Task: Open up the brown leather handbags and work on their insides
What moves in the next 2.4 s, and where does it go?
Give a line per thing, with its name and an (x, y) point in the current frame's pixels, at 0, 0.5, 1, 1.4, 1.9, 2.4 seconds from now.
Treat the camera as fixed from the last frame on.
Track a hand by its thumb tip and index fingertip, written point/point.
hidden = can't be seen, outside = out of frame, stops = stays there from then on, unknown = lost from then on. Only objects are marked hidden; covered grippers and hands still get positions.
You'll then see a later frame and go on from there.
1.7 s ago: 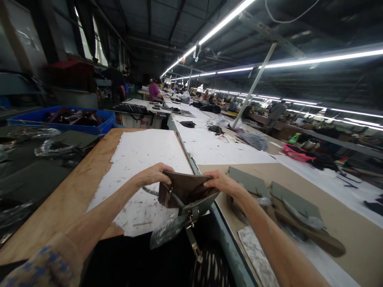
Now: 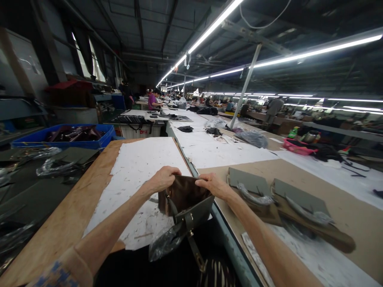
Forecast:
left hand: (171, 179)/(181, 179) (182, 176)/(181, 180) (185, 175)/(189, 178) (184, 173)/(184, 179) (180, 180)/(181, 182) (178, 178)/(178, 182)
right hand: (197, 182)/(201, 188) (197, 176)/(202, 187) (195, 176)/(197, 181) (191, 178)/(192, 182) (191, 179)/(195, 183) (186, 182)/(190, 182)

